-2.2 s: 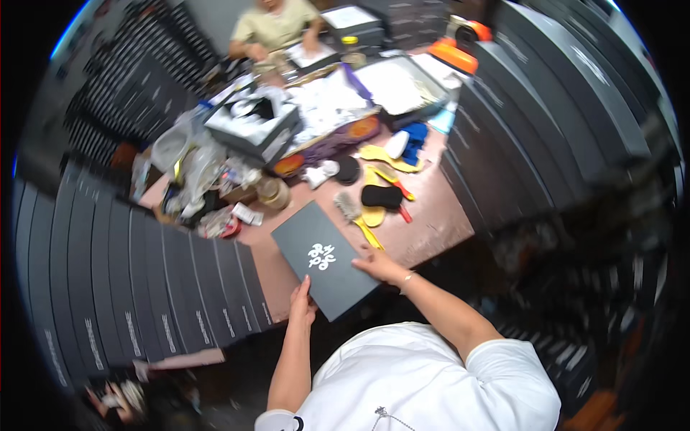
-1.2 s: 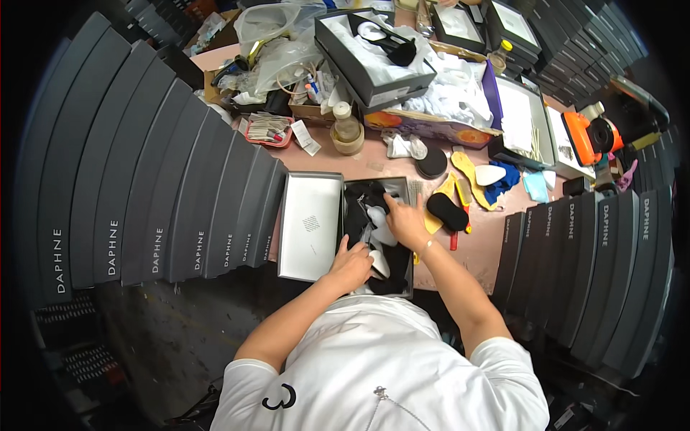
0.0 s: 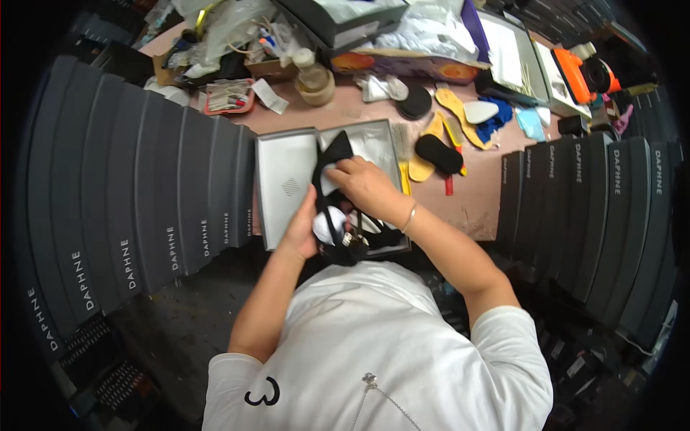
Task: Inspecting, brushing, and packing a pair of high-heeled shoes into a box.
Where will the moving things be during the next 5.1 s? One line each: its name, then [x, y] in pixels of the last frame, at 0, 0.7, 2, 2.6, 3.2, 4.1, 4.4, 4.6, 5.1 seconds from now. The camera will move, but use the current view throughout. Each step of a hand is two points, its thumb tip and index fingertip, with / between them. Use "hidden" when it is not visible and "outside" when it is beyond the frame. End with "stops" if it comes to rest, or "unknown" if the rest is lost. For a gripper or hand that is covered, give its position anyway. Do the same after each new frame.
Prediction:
black high-heeled shoe: [333, 201] [325, 203] [317, 221] [320, 235] [276, 192] stops
black high-heeled shoe: [375, 230] [375, 230] [375, 230] [375, 230] [346, 193] [286, 161] [297, 160] stops
white tissue paper sheet: [370, 151] [370, 151] [370, 151] [370, 151] [370, 151] [452, 138] [456, 142] [472, 175] [476, 160]
translucent white ribbed wrapping sheet: hidden hidden hidden hidden hidden [366, 191] [366, 191] [365, 186] [395, 158]
white toe-shaped insert: hidden hidden hidden [318, 205] [274, 172] stops
crumpled white paper wad: [329, 224] [361, 173] hidden hidden hidden [378, 139] stops
left hand: [309, 183]/[343, 194] [297, 192]/[333, 208] [286, 210]/[323, 223] [298, 217]/[331, 231] [319, 208]/[325, 201] [282, 144]/[258, 136] [382, 211]/[379, 194] [375, 215]/[372, 208] [371, 198]/[367, 181]
right hand: [345, 194]/[333, 174] [369, 183]/[374, 161] [390, 191]/[386, 186] [343, 206]/[347, 195] [339, 235]/[345, 227] [475, 138]/[470, 127] [478, 147]/[475, 133] [490, 182]/[487, 169] [381, 203]/[388, 175]

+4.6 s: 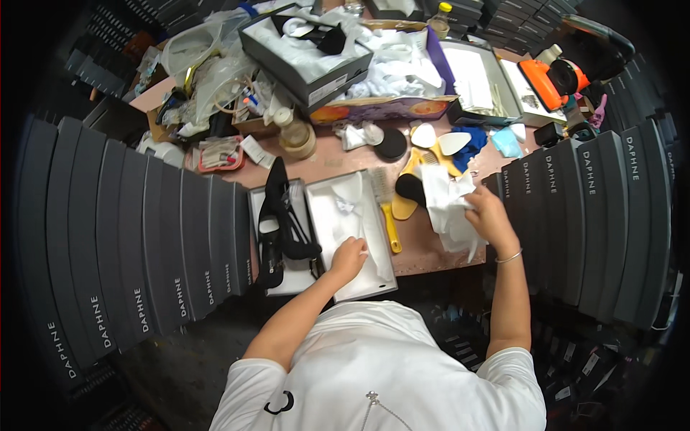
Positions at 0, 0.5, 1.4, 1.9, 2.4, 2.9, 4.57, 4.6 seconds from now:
black high-heeled shoe: [288, 213] [288, 213] [288, 213] [288, 213] [288, 213] [288, 213] [268, 199] [268, 196]
white tissue paper sheet: [451, 207] [453, 184] stops
translucent white ribbed wrapping sheet: [350, 232] [368, 206] [307, 230] [267, 251] [285, 237] [402, 230] [360, 233] [360, 233]
left hand: [366, 257]/[362, 250] [357, 242]/[352, 227] [281, 238]/[281, 233] [244, 270]/[230, 261] [347, 270]/[344, 248] [381, 271]/[377, 247] [274, 232]/[268, 226] [267, 219]/[261, 212]
right hand: [469, 211]/[464, 199] [368, 245]/[371, 219] [356, 284]/[347, 267] [359, 234]/[343, 213] [382, 239]/[377, 230] [463, 228]/[468, 206] [461, 152]/[475, 144] [468, 147]/[481, 140]

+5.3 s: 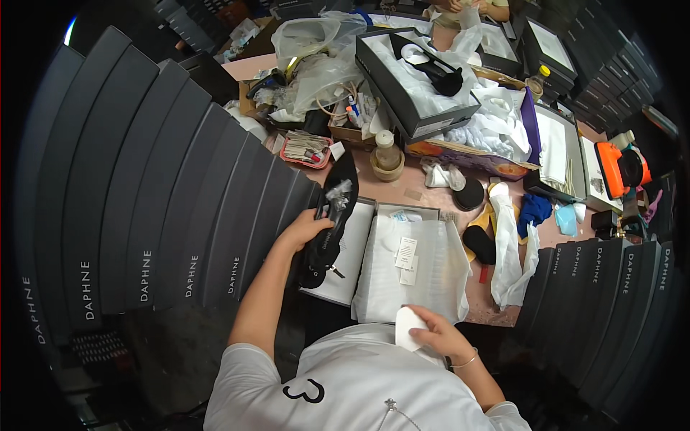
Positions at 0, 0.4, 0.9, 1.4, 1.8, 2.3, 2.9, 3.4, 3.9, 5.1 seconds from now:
black high-heeled shoe: [331, 219] [379, 235] [392, 248] [360, 265] [386, 288] [386, 294] [353, 268] [375, 289] [387, 274] [432, 294]
white toe-shaped insert: [410, 329] [421, 275] [434, 246] [425, 273] [409, 286] [384, 267] [351, 249] [369, 266] [382, 254] [435, 269]
white cardboard strip: hidden hidden hidden hidden hidden hidden hidden hidden [501, 130] [450, 275]
left hand: [333, 224]/[332, 221] [369, 255]/[360, 219] [399, 275]/[395, 241] [337, 251]/[372, 263] [361, 273]/[397, 279] [360, 282]/[387, 279] [329, 257]/[368, 269] [350, 273]/[388, 287] [366, 265]/[399, 275] [430, 274]/[445, 283]
right hand: [411, 333]/[404, 309] [421, 272]/[419, 244] [414, 252]/[428, 241] [417, 269]/[424, 271] [412, 289]/[416, 263] [378, 286]/[376, 276] [413, 277]/[414, 261] [413, 289]/[412, 276] [507, 147]/[500, 139] [458, 269]/[461, 256]

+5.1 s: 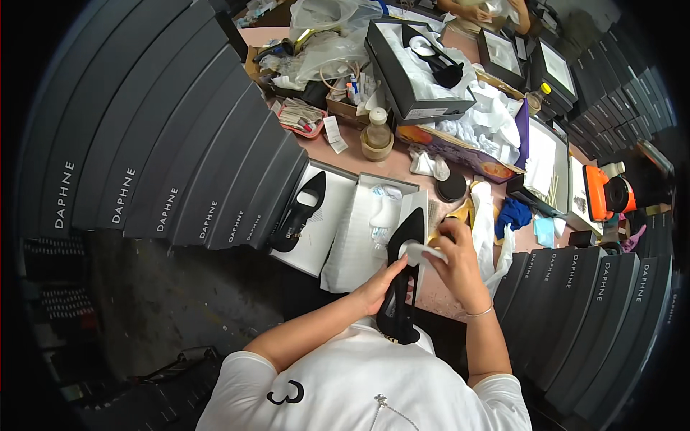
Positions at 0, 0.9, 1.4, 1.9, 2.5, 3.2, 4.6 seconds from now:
black high-heeled shoe: [301, 211] [301, 211] [301, 211] [301, 211] [301, 211] [312, 224] [387, 255]
black high-heeled shoe: [402, 275] [345, 255] [352, 252] [366, 257] [381, 265] [388, 268] [388, 268]
translucent white ribbed wrapping sheet: [364, 237] [364, 237] [364, 237] [364, 237] [364, 237] [364, 237] [408, 205]
white toe-shaped insert: [409, 249] [337, 233] [351, 230] hidden hidden hidden hidden
white toe-shaped insert: [307, 198] [307, 198] [307, 198] [307, 198] [307, 198] [317, 210] [388, 221]
crumpled white paper wad: [391, 193] [391, 193] [388, 197] [364, 236] hidden hidden hidden
white cardboard strip: [423, 252] [338, 238] [350, 236] hidden hidden hidden hidden
left hand: [403, 252]/[416, 266] [327, 240]/[359, 258] [329, 238]/[368, 252] [355, 245]/[380, 260] [286, 218]/[279, 216] [314, 233]/[316, 228] [395, 258]/[392, 248]
right hand: [431, 249]/[436, 235] [385, 226]/[381, 196] [390, 206]/[390, 192] [367, 248]/[369, 223] [385, 247]/[379, 233] [381, 218]/[381, 205] [390, 209]/[380, 178]

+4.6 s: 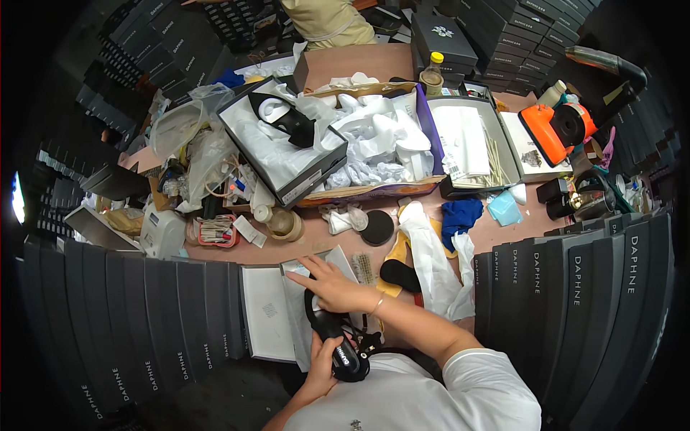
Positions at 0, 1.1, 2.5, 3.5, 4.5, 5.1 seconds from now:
black high-heeled shoe: [333, 334] [310, 319] [313, 317] [321, 329] [339, 345] [300, 338]
translucent white ribbed wrapping sheet: [326, 289] [339, 281] stops
white toe-shaped insert: [319, 305] [305, 302] [310, 301] hidden [330, 320] [287, 311]
white paper toe stuffing: hidden [379, 156] [388, 156] [311, 311] [334, 322] [291, 313]
left hand: [339, 337]/[335, 326] [316, 334]/[310, 324] [320, 332]/[312, 319] [324, 345]/[318, 328] [347, 369]/[339, 346] [293, 348]/[309, 340]
right hand: [317, 292]/[292, 271] [380, 192]/[377, 184] [400, 168]/[400, 166] [321, 319]/[303, 311] [333, 324]/[339, 281] [450, 279]/[460, 262]

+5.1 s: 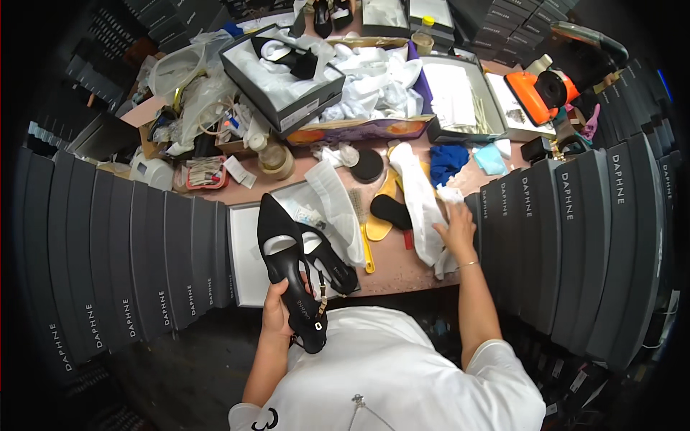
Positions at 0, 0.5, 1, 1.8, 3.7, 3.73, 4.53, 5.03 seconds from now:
black high-heeled shoe: [290, 270] [270, 274] [239, 293] [301, 262] [275, 271] [275, 276] [283, 271] [310, 294]
yellow-handled brush: [363, 232] [363, 232] [363, 232] [386, 227] [288, 201] [275, 218] [295, 213] [306, 280]
white tissue paper sheet: [428, 210] [430, 222] [235, 191] [231, 212] stops
white toe-shaped insert: [277, 242] [255, 252] [217, 269] hidden hidden hidden hidden hidden
white paper toe stuffing: [280, 247] [260, 255] [221, 273] hidden hidden hidden hidden hidden
left hand: [283, 282]/[300, 275] [262, 284]/[283, 279] [203, 301]/[236, 281] [317, 270]/[295, 249] [269, 269]/[285, 267] [270, 268]/[284, 264] [309, 301]/[303, 265] [294, 291]/[289, 278]
right hand: [438, 223]/[447, 206] [447, 221]/[449, 216] [232, 222]/[231, 209] [392, 245]/[392, 224] [319, 232]/[305, 192] [308, 259]/[290, 211] [302, 242]/[298, 231] [363, 258]/[343, 236]

